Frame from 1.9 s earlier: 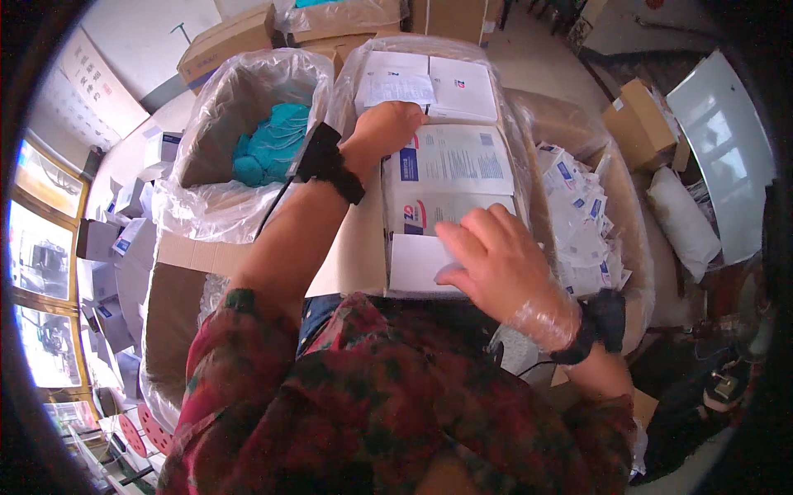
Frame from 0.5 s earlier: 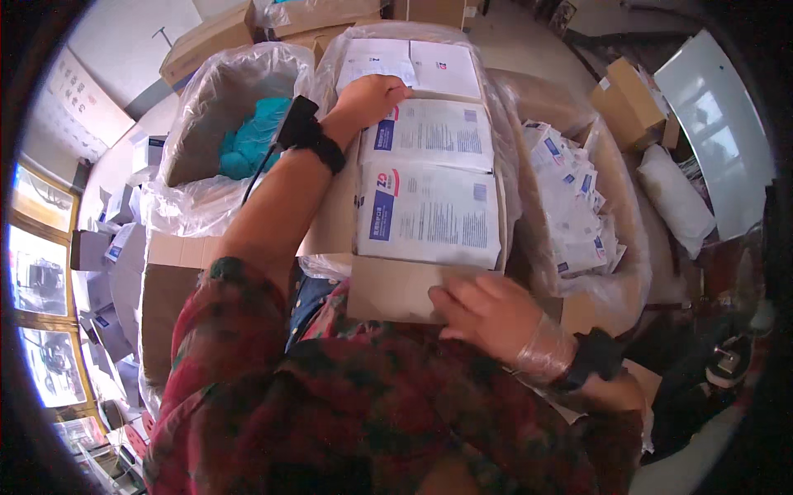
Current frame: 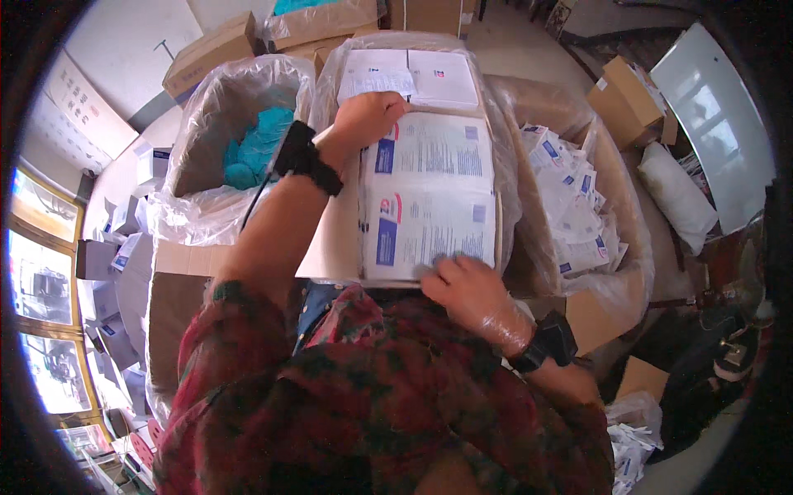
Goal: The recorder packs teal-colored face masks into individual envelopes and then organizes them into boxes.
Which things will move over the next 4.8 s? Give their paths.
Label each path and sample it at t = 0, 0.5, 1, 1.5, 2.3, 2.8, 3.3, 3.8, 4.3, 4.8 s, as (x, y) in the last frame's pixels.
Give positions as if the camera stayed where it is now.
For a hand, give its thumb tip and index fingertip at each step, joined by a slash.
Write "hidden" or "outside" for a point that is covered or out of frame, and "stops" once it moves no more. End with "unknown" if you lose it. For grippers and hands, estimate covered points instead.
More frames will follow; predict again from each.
open white cardboard box of mask packets: (425, 198) (416, 231) (414, 225) (419, 226) (418, 220) stops
white mask packet: (429, 231) (429, 231) (419, 264) (415, 209) (427, 233) (429, 244) (416, 265) (434, 270) (483, 268) (431, 285)
white mask packet: hidden hidden hidden (412, 274) (412, 274) (412, 274) (412, 274) (412, 274) (412, 274) (380, 248)
bunch of teal face masks: hidden hidden hidden hidden hidden hidden (423, 267) (360, 215) (300, 166) (290, 265)
left hand: (404, 107)/(400, 110) (399, 139)/(393, 140) (362, 188)/(336, 151) (362, 212)/(349, 188) (399, 189)/(395, 190) (399, 186)/(393, 200) (345, 162)/(337, 169) (384, 265)/(418, 239) (228, 164)/(232, 149) (285, 173)/(295, 193)
right hand: (442, 292)/(432, 275) (428, 322)/(415, 311) (452, 261)/(460, 254) (406, 199)/(403, 158) (410, 206)/(428, 199) (406, 217)/(421, 210) (423, 317)/(444, 300) (433, 240)/(456, 234) (477, 222)/(492, 222) (415, 247)/(425, 233)

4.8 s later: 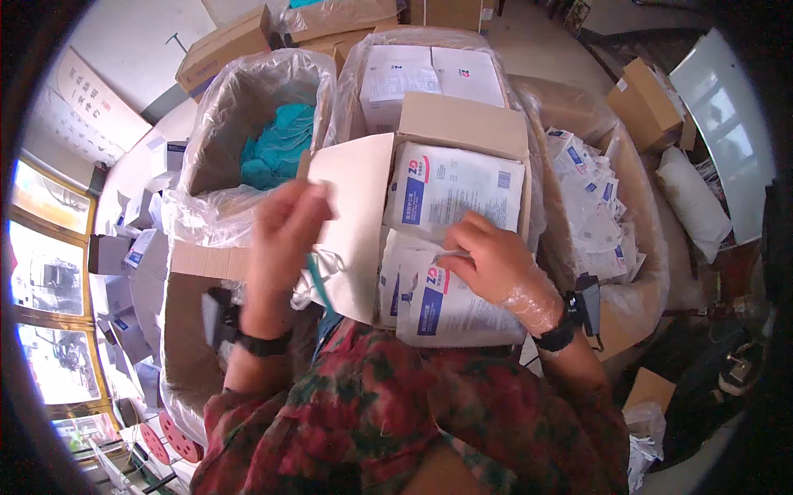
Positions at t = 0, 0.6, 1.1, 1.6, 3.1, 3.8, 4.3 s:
white mask packet: (461, 304) (463, 310) (436, 342) (470, 324) (550, 294) (490, 242) (494, 254)
white mask packet: (415, 272) (433, 280) (449, 291) (463, 283) (537, 286) hidden hidden
white mask packet: (456, 192) (456, 192) (456, 192) (456, 192) (456, 192) (447, 186) (448, 207)
bunch of teal face masks: (318, 282) (366, 316) (344, 266) (348, 330) (317, 223) (355, 252) (370, 250)
teal face mask: hidden hidden (460, 288) (466, 265) (323, 226) hidden hidden
left hand: (312, 186)/(322, 206) (427, 240)/(421, 238) (372, 171)/(366, 177) (427, 297)/(438, 275) (248, 126)/(271, 179) (365, 152)/(359, 156) (422, 176)/(414, 164)
right hand: (445, 263)/(455, 248) (443, 261)/(460, 253) (471, 357)/(466, 344) (482, 296)/(497, 294) (567, 239)/(576, 240) (459, 188)/(465, 156) (474, 193)/(483, 169)

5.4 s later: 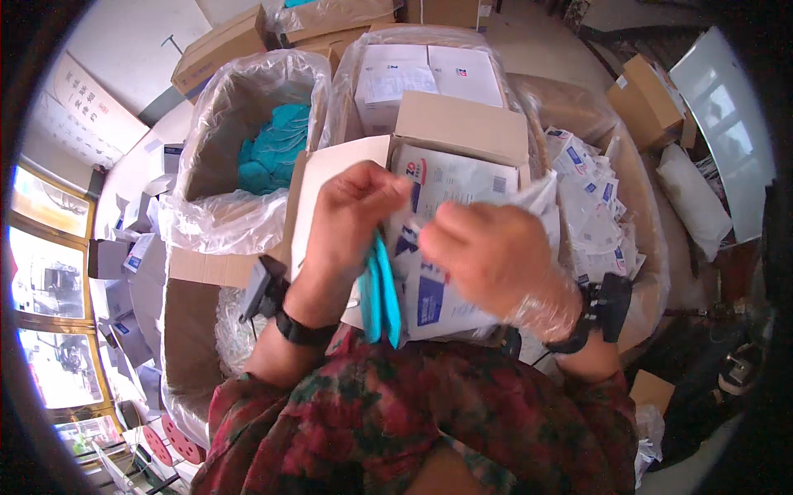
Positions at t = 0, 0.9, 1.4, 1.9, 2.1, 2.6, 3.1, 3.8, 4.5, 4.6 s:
white mask packet: (458, 291) (482, 301) (476, 323) (513, 323) (564, 311) (642, 241) (631, 204) stops
white mask packet: (440, 241) (432, 254) (436, 284) (437, 287) (490, 258) (609, 237) (603, 243) stops
bunch of teal face masks: (379, 291) (337, 294) (353, 345) (361, 333) (364, 303) (358, 274) (372, 290) (366, 259) (421, 202) (427, 202)
teal face mask: hidden hidden hidden (442, 263) (463, 210) (449, 176) (460, 191) (447, 169) (423, 199) (428, 202)
left hand: (405, 184)/(403, 192) (388, 242)/(402, 204) (413, 300)/(445, 252) (409, 273)/(415, 248) (406, 230)/(395, 221) (398, 189)/(393, 178) (413, 192)/(410, 194) (309, 116)/(366, 122) (336, 129)/(371, 138) (339, 134)/(373, 136)
right hand: (444, 249)/(445, 243) (492, 262)/(494, 250) (477, 285)/(483, 274) (510, 274)/(521, 254) (574, 257)/(584, 256) (670, 208)/(671, 208) (492, 216)/(499, 185) (494, 202)/(504, 171) (448, 239)/(460, 161) (457, 231)/(473, 152)

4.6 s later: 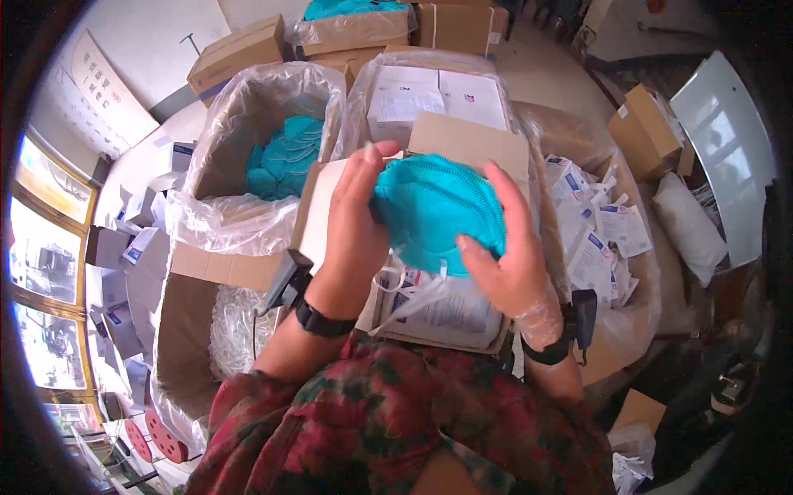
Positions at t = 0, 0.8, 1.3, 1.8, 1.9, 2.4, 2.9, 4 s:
white mask packet: (481, 200) (481, 200) (453, 210) (455, 215) (455, 214) (454, 217) (470, 234) (481, 278)
bunch of teal face masks: (437, 213) (383, 227) (205, 265) (340, 263) (349, 260) (375, 259) (404, 276) (391, 310)
left hand: (363, 145)/(391, 150) (344, 171)/(368, 187) (141, 149)/(157, 190) (335, 162)/(330, 194) (353, 168)/(343, 197) (416, 203)/(410, 196) (443, 208)/(432, 204) (451, 235)/(447, 226)
right hand: (463, 241)/(482, 170) (414, 282)/(412, 230) (462, 217)/(465, 181) (460, 210)/(468, 183) (460, 206)/(470, 185) (468, 219)/(469, 194) (466, 232)/(484, 212) (491, 281)/(511, 270)

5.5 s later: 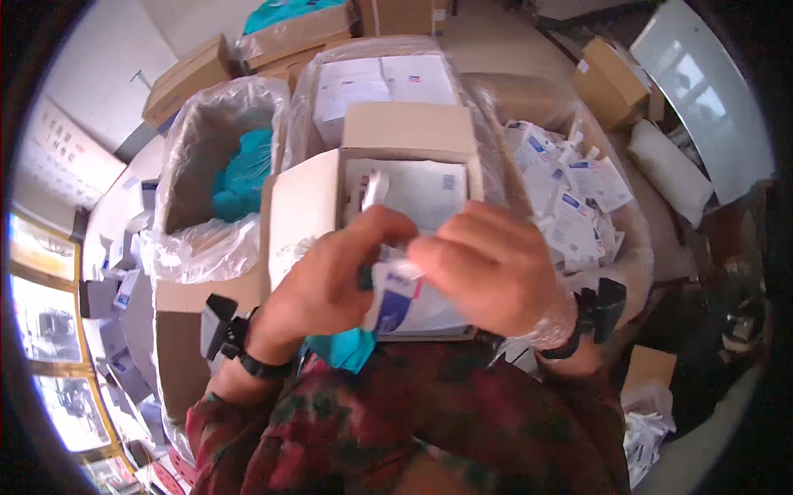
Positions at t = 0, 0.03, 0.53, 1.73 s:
white mask packet: (419, 295) (420, 292) (442, 266) (608, 210)
bunch of teal face masks: (343, 344) (341, 342) (339, 318) (329, 299)
left hand: (379, 284)/(405, 235) (378, 286)/(406, 239) (373, 262)/(374, 229) (344, 188)/(345, 191)
right hand: (441, 272)/(443, 251) (437, 274)/(434, 252) (497, 267)/(507, 238) (460, 207)/(458, 176)

